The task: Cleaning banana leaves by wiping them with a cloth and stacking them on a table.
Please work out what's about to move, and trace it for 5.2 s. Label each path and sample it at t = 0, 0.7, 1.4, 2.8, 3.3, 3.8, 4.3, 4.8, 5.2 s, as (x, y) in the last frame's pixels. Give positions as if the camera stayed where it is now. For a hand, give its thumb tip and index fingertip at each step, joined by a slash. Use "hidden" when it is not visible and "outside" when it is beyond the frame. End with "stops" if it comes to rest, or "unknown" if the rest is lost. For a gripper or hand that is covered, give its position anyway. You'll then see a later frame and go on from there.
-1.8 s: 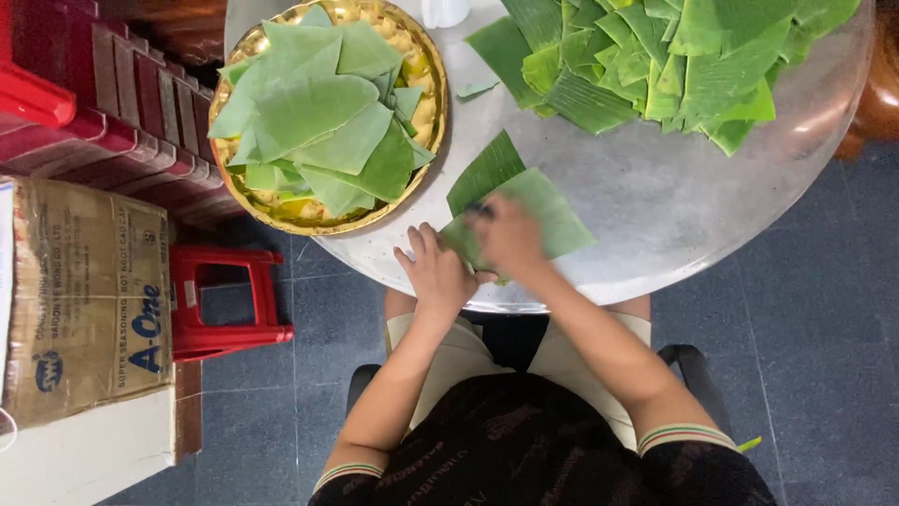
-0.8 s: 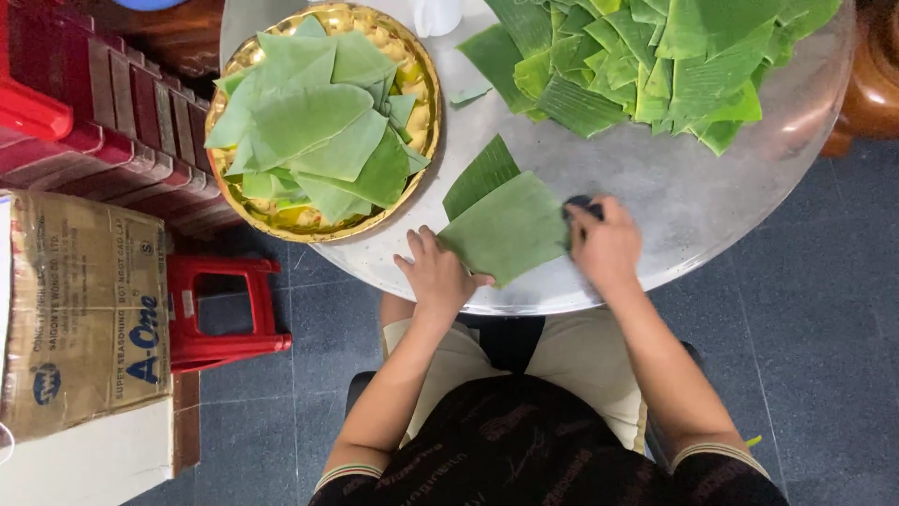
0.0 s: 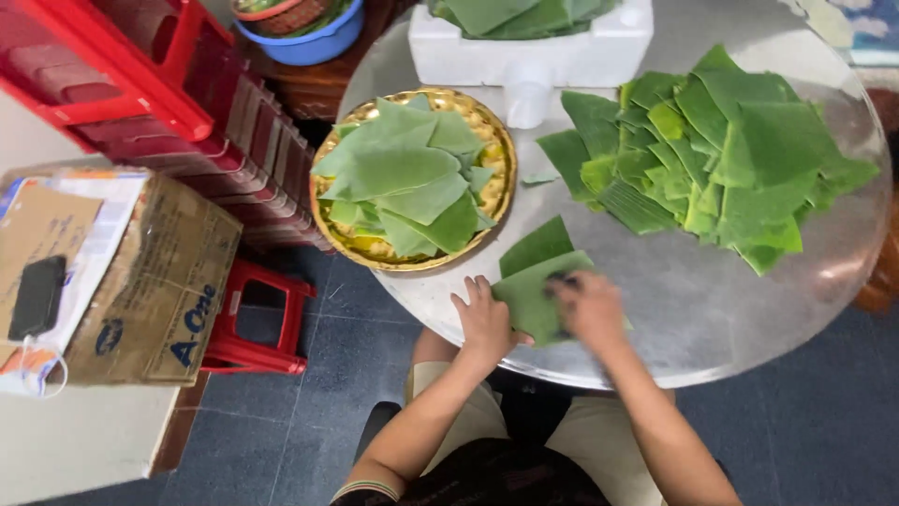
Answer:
dark blue cloth: (562, 285) (553, 257) (569, 279) (664, 329) (512, 284) (546, 218) (542, 255) (540, 252) (519, 250)
pale rectangular banana leaf piece: (545, 295) (549, 301) (543, 298) (411, 185) (409, 197) stops
squarish banana leaf piece: (535, 246) (535, 246) (535, 246) (535, 246) (543, 262) (531, 278) (540, 276) (529, 284) (531, 284)
left hand: (528, 342)/(493, 306) (526, 342)/(491, 303) (526, 341)/(488, 300) (354, 180)/(329, 174) (509, 327)/(490, 260) (515, 329)/(499, 273) (521, 262)/(517, 241) (501, 291)/(490, 266) (497, 310)/(489, 276)
right hand: (565, 301)/(548, 287) (544, 266)/(545, 254) (566, 294)/(561, 282) (659, 326)/(658, 318) (508, 293)/(502, 284) (539, 223)/(540, 215) (536, 258)/(530, 249) (531, 255)/(530, 249) (513, 259)/(512, 253)

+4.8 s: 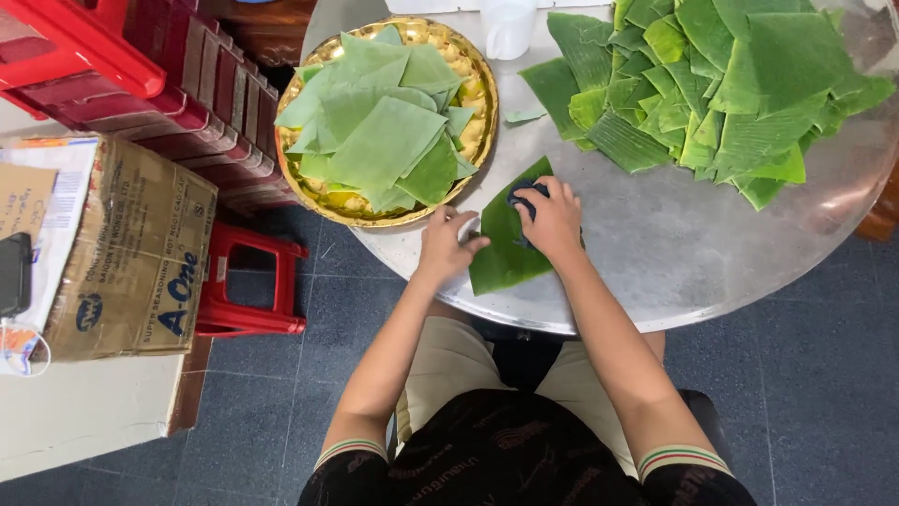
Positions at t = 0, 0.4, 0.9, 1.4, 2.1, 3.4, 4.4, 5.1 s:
dark blue cloth: (528, 198) (506, 198) (492, 272) (520, 183) (517, 175) (585, 301) (495, 265) (511, 276)
squarish banana leaf piece: (514, 233) (511, 231) (515, 217) (501, 229) (509, 224) (537, 219) (510, 233) (499, 225)
left hand: (489, 242)/(477, 216) (485, 263)/(476, 227) (465, 246)/(477, 230) (464, 247)/(477, 230) (492, 266)/(475, 229) (555, 173)/(543, 149) (480, 291)/(466, 231) (480, 306)/(479, 246)
right hand: (519, 203)/(518, 196) (501, 207)/(499, 201) (493, 282)/(487, 284) (511, 194)/(507, 188) (508, 181)/(508, 176) (594, 296)/(580, 296) (483, 276)/(480, 273) (499, 292)/(503, 288)

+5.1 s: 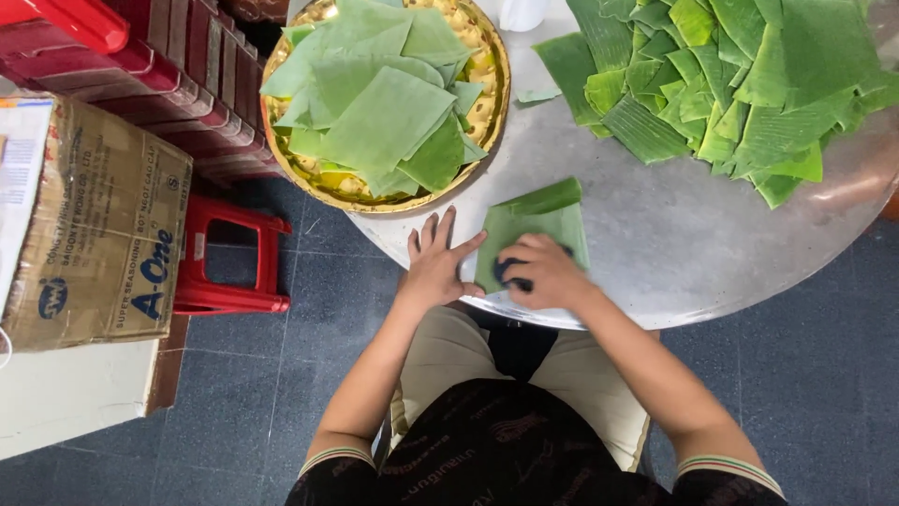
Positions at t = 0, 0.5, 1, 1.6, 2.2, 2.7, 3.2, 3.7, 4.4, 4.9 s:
dark blue cloth: (517, 270) (502, 271) (493, 255) (498, 235) (512, 203) (547, 166) (547, 168) (523, 183) (525, 205) (482, 291)
squarish banana leaf piece: (534, 235) (531, 235) (533, 235) (531, 237) (525, 232) (531, 234) (524, 233) (522, 232) (523, 228) (537, 217)
left hand: (483, 300)/(484, 237) (481, 302)/(480, 226) (480, 303)/(484, 229) (480, 304)/(479, 223) (493, 255)/(490, 206) (490, 259)/(513, 175) (486, 256)/(499, 180) (504, 231)/(508, 196) (507, 209)/(501, 163) (530, 192)/(526, 166)
right hand: (504, 286)/(509, 283) (502, 285)/(497, 280) (490, 268)/(478, 256) (489, 240)/(481, 234) (507, 209)/(501, 207) (541, 166)/(536, 169) (536, 171)/(533, 167) (518, 185)/(509, 182) (516, 215)/(512, 206) (470, 297)/(473, 301)

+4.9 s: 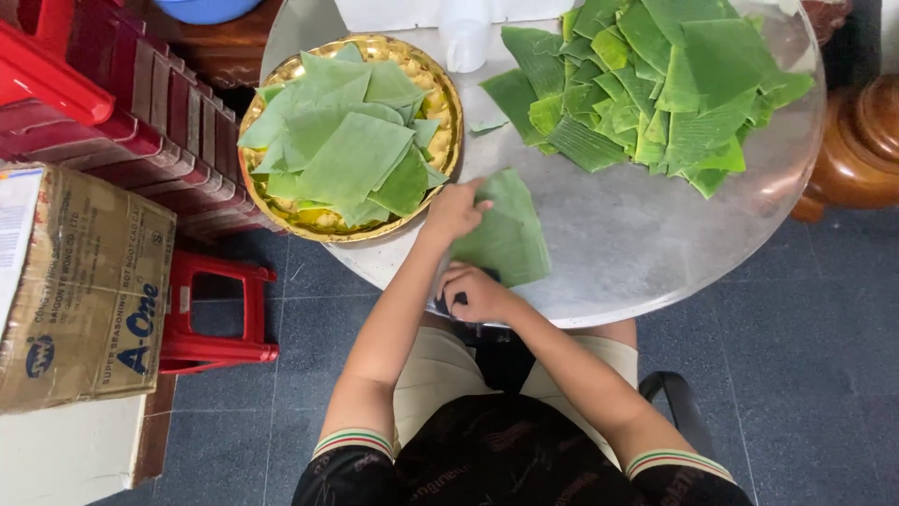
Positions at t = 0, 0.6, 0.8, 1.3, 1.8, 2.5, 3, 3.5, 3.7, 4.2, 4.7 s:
dark blue cloth: (458, 301) (648, 383) (650, 374) (608, 298) (608, 291) (608, 294) (610, 294) (608, 301) (554, 290) (470, 224) (519, 209)
squarish banana leaf piece: (503, 231) (484, 211) (376, 124) (313, 120) stops
tapered ribbed banana leaf piece: (586, 145) (586, 145) (586, 145) (586, 145) (597, 151) (597, 161) (627, 163) (555, 203) (509, 240) (509, 251) (503, 255)
left hand: (493, 207)/(487, 185) (452, 164)/(463, 164) (322, 116)/(317, 105) (540, 167)/(528, 158) (579, 141)/(568, 144) (572, 170)/(562, 171) (610, 155)/(591, 149) (515, 227)/(516, 212) (485, 289)/(470, 261) (486, 307)/(460, 235) (485, 310)/(479, 225)
right hand: (447, 308)/(451, 311) (656, 375)/(649, 370) (667, 368)/(658, 356) (620, 295)/(609, 290) (612, 289)/(604, 290) (610, 293)/(603, 293) (610, 293)/(603, 292) (615, 299)/(604, 297) (558, 289)/(547, 283) (470, 235)/(459, 226) (514, 217)/(516, 215)

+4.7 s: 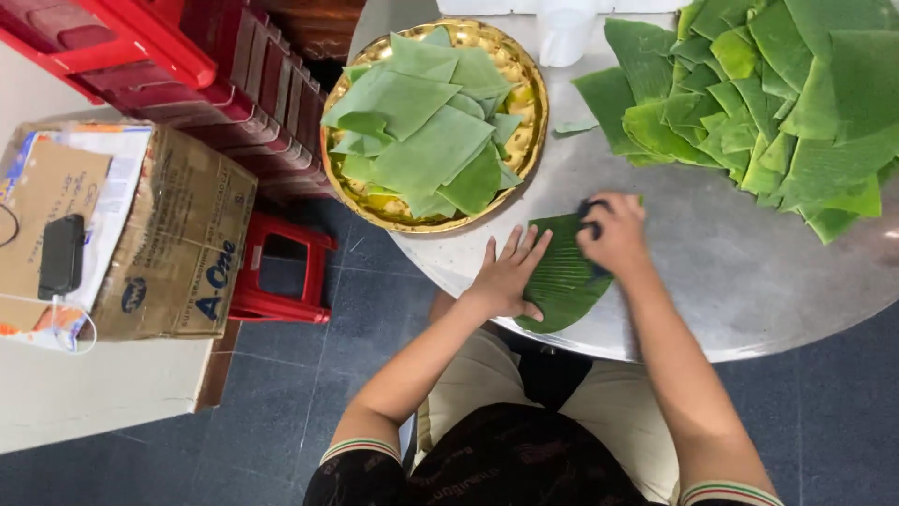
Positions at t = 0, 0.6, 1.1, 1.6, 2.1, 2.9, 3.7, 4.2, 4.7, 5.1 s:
dark blue cloth: (594, 219) (541, 260) (527, 279) (602, 282) (592, 270) (595, 261) (575, 278) (588, 274) (688, 227) (547, 239)
left hand: (540, 322)/(549, 232) (506, 274)/(523, 198) (505, 280)/(531, 201) (519, 279)/(536, 206) (506, 273)/(534, 210) (522, 297)/(540, 232) (520, 297)/(539, 232) (520, 304)/(537, 219) (523, 226)/(541, 201) (525, 224)/(545, 204)
right hand: (587, 227)/(590, 226) (538, 267)/(535, 264) (521, 284)/(516, 281) (590, 278)/(603, 274) (571, 264)/(573, 255) (551, 262)/(540, 249) (545, 305)/(530, 290) (562, 254)/(564, 251) (732, 203)/(707, 200) (529, 252)/(531, 225)

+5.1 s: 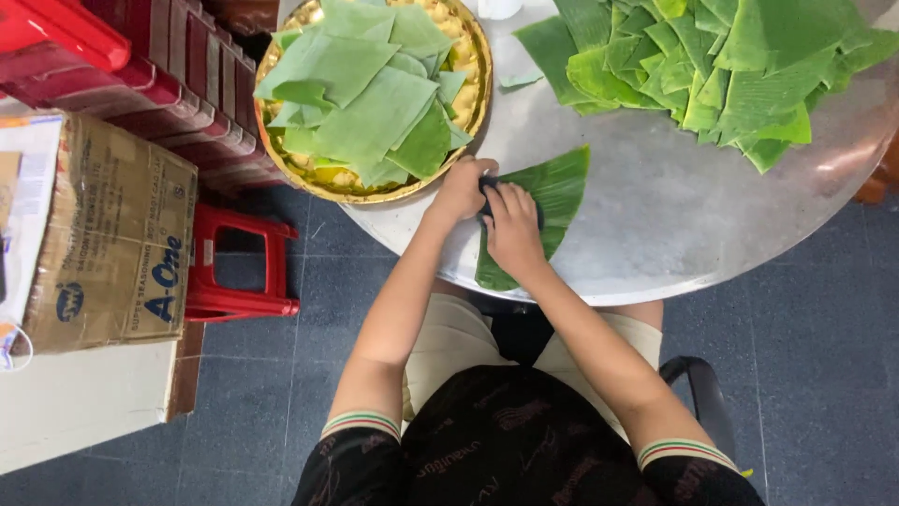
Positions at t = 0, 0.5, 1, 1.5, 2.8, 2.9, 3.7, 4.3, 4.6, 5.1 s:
dark blue cloth: (503, 200) (517, 291) (666, 258) (513, 236) (517, 200) (516, 198) (515, 203) (520, 273) (546, 283) (507, 215)
tapered ribbed banana leaf piece: (532, 214) (528, 206) (557, 237) (559, 245) (553, 241) (553, 239) (554, 239) (549, 237) (542, 231) (548, 241)
left hand: (481, 189)/(499, 166) (496, 189)/(498, 178) (511, 275)/(519, 268) (509, 279)/(484, 203) (508, 266)/(479, 169) (509, 262)/(484, 169) (504, 264)/(477, 166) (486, 239)/(482, 168) (500, 265)/(478, 175) (495, 263)/(472, 172)
right hand: (487, 215)/(485, 188) (530, 270)/(524, 243) (672, 246)/(661, 215) (506, 238)/(507, 219) (503, 205)/(490, 186) (506, 208)/(491, 188) (511, 211)/(492, 191) (525, 284)/(509, 287) (547, 260)/(531, 272) (498, 234)/(493, 230)

